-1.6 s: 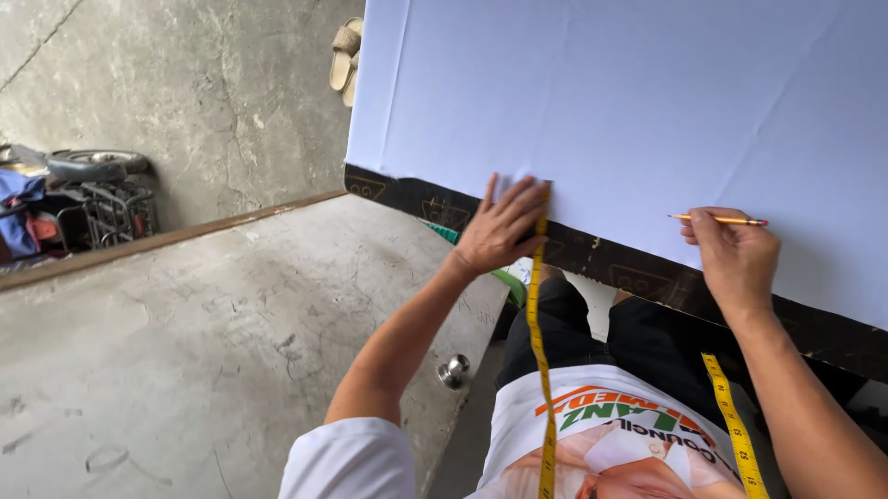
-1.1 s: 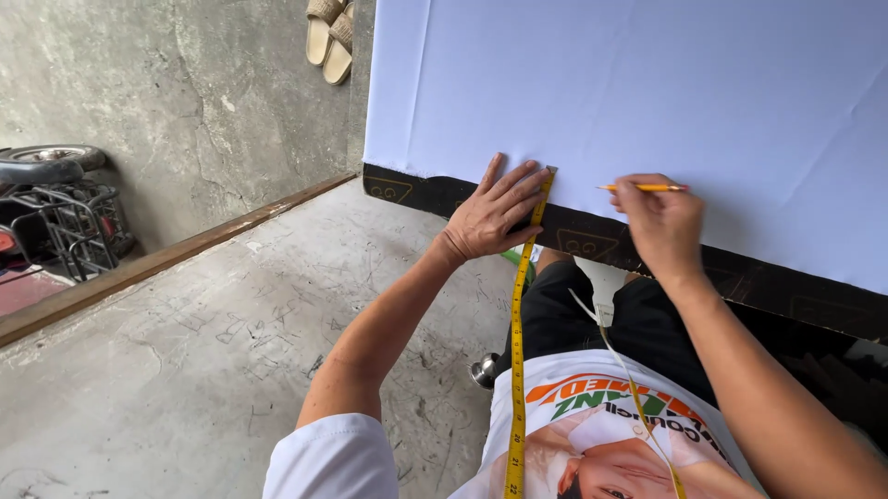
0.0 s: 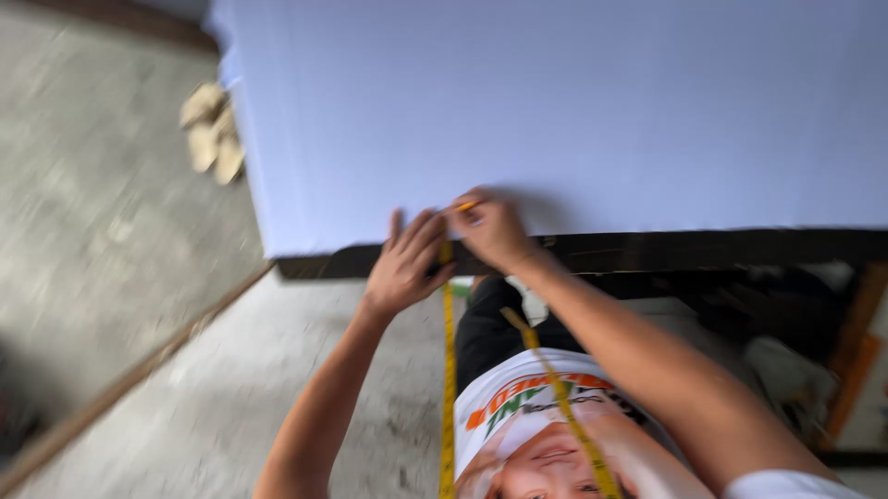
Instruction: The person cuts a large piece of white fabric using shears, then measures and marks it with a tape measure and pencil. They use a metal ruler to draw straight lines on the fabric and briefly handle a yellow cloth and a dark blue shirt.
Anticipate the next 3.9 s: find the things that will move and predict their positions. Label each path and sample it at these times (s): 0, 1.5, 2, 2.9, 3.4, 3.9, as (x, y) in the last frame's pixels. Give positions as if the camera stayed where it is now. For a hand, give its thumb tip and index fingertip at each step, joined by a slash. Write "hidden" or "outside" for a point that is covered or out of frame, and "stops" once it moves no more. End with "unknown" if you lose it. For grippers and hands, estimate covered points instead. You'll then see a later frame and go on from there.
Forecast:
yellow pencil: (463, 207) outside outside hidden hidden hidden
yellow tape measure: (448, 360) (570, 271) stops
left hand: (457, 264)/(447, 236) (582, 259)/(576, 253) outside outside outside outside
right hand: (452, 206)/(450, 208) outside outside outside outside outside

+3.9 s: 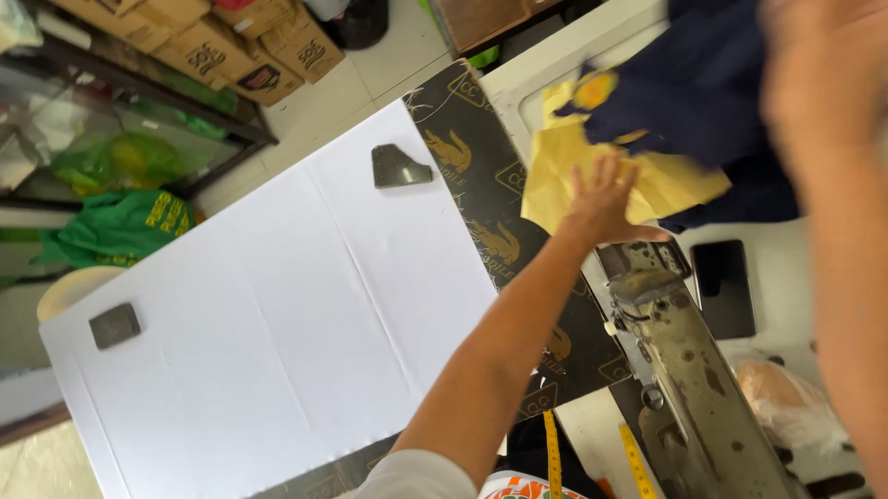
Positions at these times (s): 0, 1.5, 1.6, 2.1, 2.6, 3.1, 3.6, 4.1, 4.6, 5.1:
yellow pencil: hidden hidden outside (386, 481) (392, 466) (398, 451) (407, 449) (414, 436) (411, 421) (407, 413)
dark metal ruler: hidden outside (487, 452) (427, 365) (433, 360) (439, 359) (448, 357) (455, 355) stops
yellow cloth: (610, 173) (530, 209) stops
left hand: (669, 241)/(639, 161) outside (443, 482)/(462, 480) (416, 376)/(438, 343) (479, 308)/(506, 280) (425, 373)/(476, 351) (434, 365)/(491, 353) (443, 362)/(499, 346) (441, 363)/(500, 346) (438, 376)/(500, 346)
right hand: outside/(789, 16) outside outside (411, 477)/(389, 467) (394, 411)/(406, 399) (421, 451)/(415, 439) (404, 447)/(387, 448) (409, 437)/(412, 426) (407, 420)/(410, 411) (403, 412)/(405, 403)

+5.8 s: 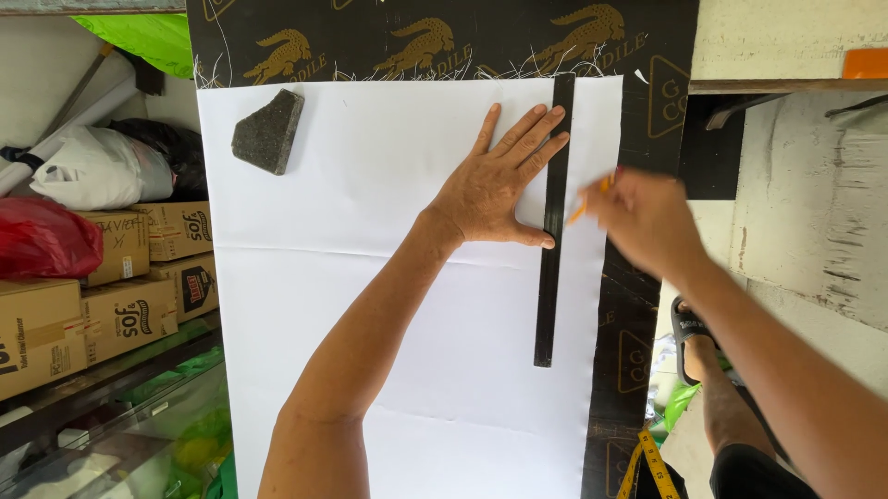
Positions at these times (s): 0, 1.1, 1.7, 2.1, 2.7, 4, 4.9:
yellow pencil: (590, 200) (651, 144) (642, 156) hidden hidden (609, 345) (611, 342)
dark metal ruler: (554, 220) (556, 221) (557, 220) (555, 219) (553, 221) (545, 399) (541, 402)
left hand: (557, 245)/(571, 133) (560, 244)/(577, 130) (561, 244)/(576, 130) (558, 246)/(576, 130) (554, 255)/(570, 136) (548, 494)/(549, 440) (552, 418)/(548, 354)
right hand: (583, 198)/(598, 223) (665, 154)/(660, 146) (654, 173)/(642, 149) (633, 127)/(621, 113) (606, 308)/(597, 288) (627, 356)/(618, 332) (623, 350)/(613, 334)

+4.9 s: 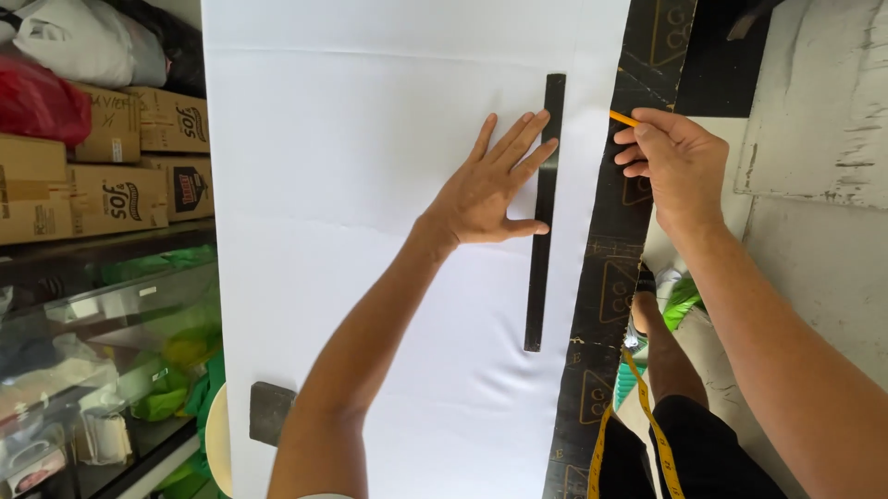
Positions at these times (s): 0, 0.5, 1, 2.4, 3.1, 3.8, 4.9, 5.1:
yellow pencil: (627, 121) (619, 127) (621, 126) (620, 132) (622, 127) (616, 138) (578, 334) (580, 330)
dark metal ruler: (544, 212) (542, 217) (539, 206) (537, 223) (540, 229) (542, 225) (539, 236) (530, 282)
left hand: (554, 229)/(558, 140) (542, 266)/(553, 175) (556, 216)/(549, 130) (546, 264)/(549, 178) (543, 261)/(557, 180) (538, 260)/(559, 181) (535, 272)/(559, 187) (541, 318)/(551, 228)
right hand: (639, 125)/(630, 113) (629, 133)/(619, 120) (631, 132)/(621, 118) (628, 137)/(617, 124) (633, 132)/(624, 119) (621, 143)/(611, 131) (579, 344)/(574, 327) (583, 338)/(577, 323)

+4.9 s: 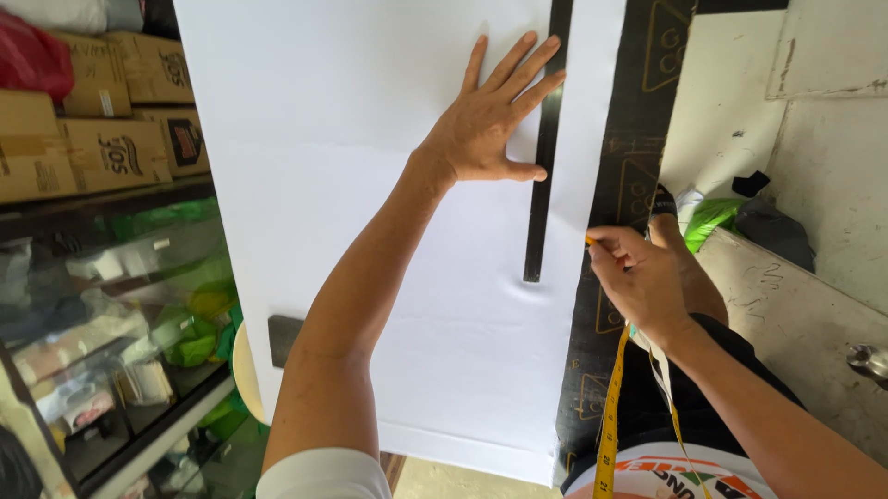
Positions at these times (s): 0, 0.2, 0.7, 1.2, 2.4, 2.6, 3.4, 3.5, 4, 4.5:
yellow pencil: (591, 241) (593, 236) (593, 238) (597, 235) (599, 230) (600, 231) (597, 233) (598, 233) (578, 323) (565, 420)
dark metal ruler: (547, 136) (539, 190) (528, 278) (529, 289) (533, 293) (532, 292) (533, 291) (534, 290) (533, 291) (532, 308)
left hand: (543, 179)/(568, 74) (551, 229)/(559, 125) (539, 329)/(540, 251) (524, 326)/(544, 254) (533, 332)/(551, 256) (531, 332)/(551, 257) (529, 332)/(551, 259) (529, 332)/(551, 259) (527, 330)/(550, 259) (534, 342)/(546, 263)
right hand: (592, 251)/(587, 234) (596, 244)/(590, 230) (597, 243)/(590, 234) (600, 245)/(597, 227) (606, 240)/(599, 223) (605, 240)/(599, 223) (601, 243)/(596, 224) (601, 241)/(595, 224) (577, 336)/(570, 319) (569, 428)/(562, 426)

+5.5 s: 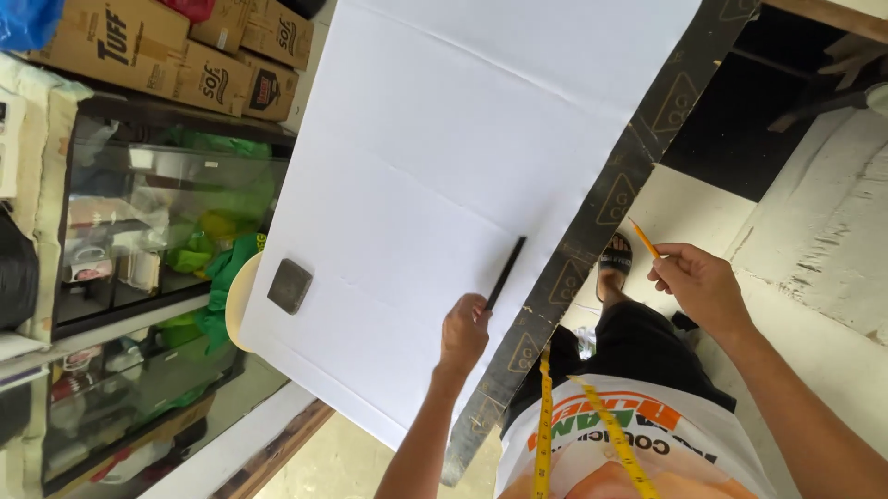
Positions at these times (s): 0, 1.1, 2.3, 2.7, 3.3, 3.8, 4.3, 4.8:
yellow pencil: (645, 241) (600, 210) (583, 157) (580, 158) (484, 341) (548, 329) (523, 316) (510, 291)
dark metal ruler: (504, 277) (529, 204) (533, 198) (533, 201) (527, 208) (471, 295) (476, 311) (477, 308)
left hand: (487, 313)/(486, 305) (527, 235)/(548, 172) (526, 234)/(551, 174) (524, 236)/(549, 175) (518, 239)/(545, 179) (463, 329)/(480, 279) (464, 337)/(490, 290) (462, 336)/(491, 290)
right hand: (658, 263)/(648, 257) (603, 216)/(603, 208) (580, 161)/(576, 152) (575, 160)/(572, 152) (479, 343)/(476, 336) (545, 331)/(544, 323) (518, 321)/(520, 305) (510, 293)/(500, 279)

